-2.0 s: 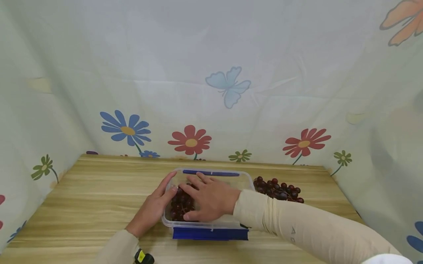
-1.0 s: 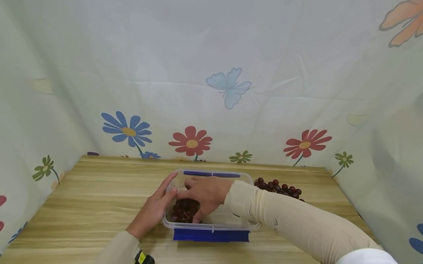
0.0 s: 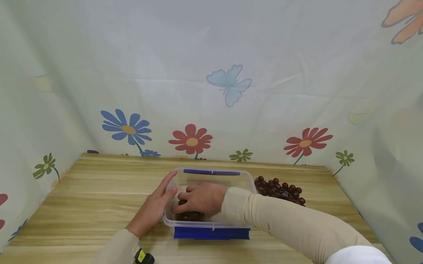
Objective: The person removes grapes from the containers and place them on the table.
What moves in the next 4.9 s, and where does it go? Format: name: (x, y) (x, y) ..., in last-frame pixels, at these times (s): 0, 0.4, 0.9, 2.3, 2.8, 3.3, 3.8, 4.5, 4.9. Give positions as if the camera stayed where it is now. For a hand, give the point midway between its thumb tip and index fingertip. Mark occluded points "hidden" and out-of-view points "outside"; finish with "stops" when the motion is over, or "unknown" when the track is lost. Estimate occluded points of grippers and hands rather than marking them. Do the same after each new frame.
bunch of red grapes: (190, 208) (191, 208) (192, 207) (194, 208) (195, 208) (198, 205) (206, 199) (219, 191) (231, 188)
right hand: (182, 215) (183, 213) (184, 213) (184, 212) (188, 212) (192, 203) (200, 192) (215, 180) (226, 178)

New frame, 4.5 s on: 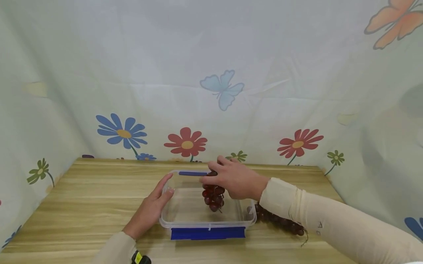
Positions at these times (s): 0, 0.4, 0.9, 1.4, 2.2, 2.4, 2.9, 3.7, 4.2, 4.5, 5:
bunch of red grapes: (214, 191) (225, 188) (246, 190) (265, 197) (272, 213) (270, 217) (266, 226) (266, 232) (266, 238) (266, 243) (265, 244)
right hand: (210, 182) (220, 178) (240, 183) (263, 187) (273, 206) (270, 210) (265, 219) (265, 227) (260, 240) (258, 239) (253, 246)

